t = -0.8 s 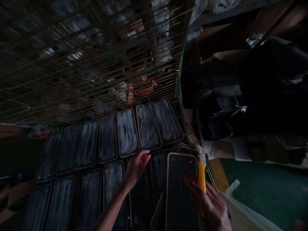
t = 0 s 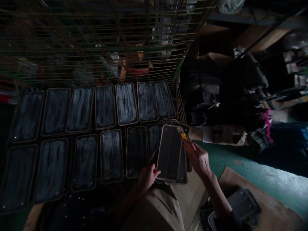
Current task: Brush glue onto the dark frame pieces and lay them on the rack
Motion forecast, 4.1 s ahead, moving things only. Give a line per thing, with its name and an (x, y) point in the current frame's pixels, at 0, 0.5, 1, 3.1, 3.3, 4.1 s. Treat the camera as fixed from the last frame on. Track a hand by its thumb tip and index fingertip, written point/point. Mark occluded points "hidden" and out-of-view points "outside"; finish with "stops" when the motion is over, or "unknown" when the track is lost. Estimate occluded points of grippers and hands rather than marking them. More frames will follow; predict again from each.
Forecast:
yellow-handled glue brush: (185, 140) (183, 151) (179, 160) hidden hidden (167, 147)
right hand: (186, 147)/(183, 140) (186, 160)/(182, 153) (182, 172)/(178, 164) unknown

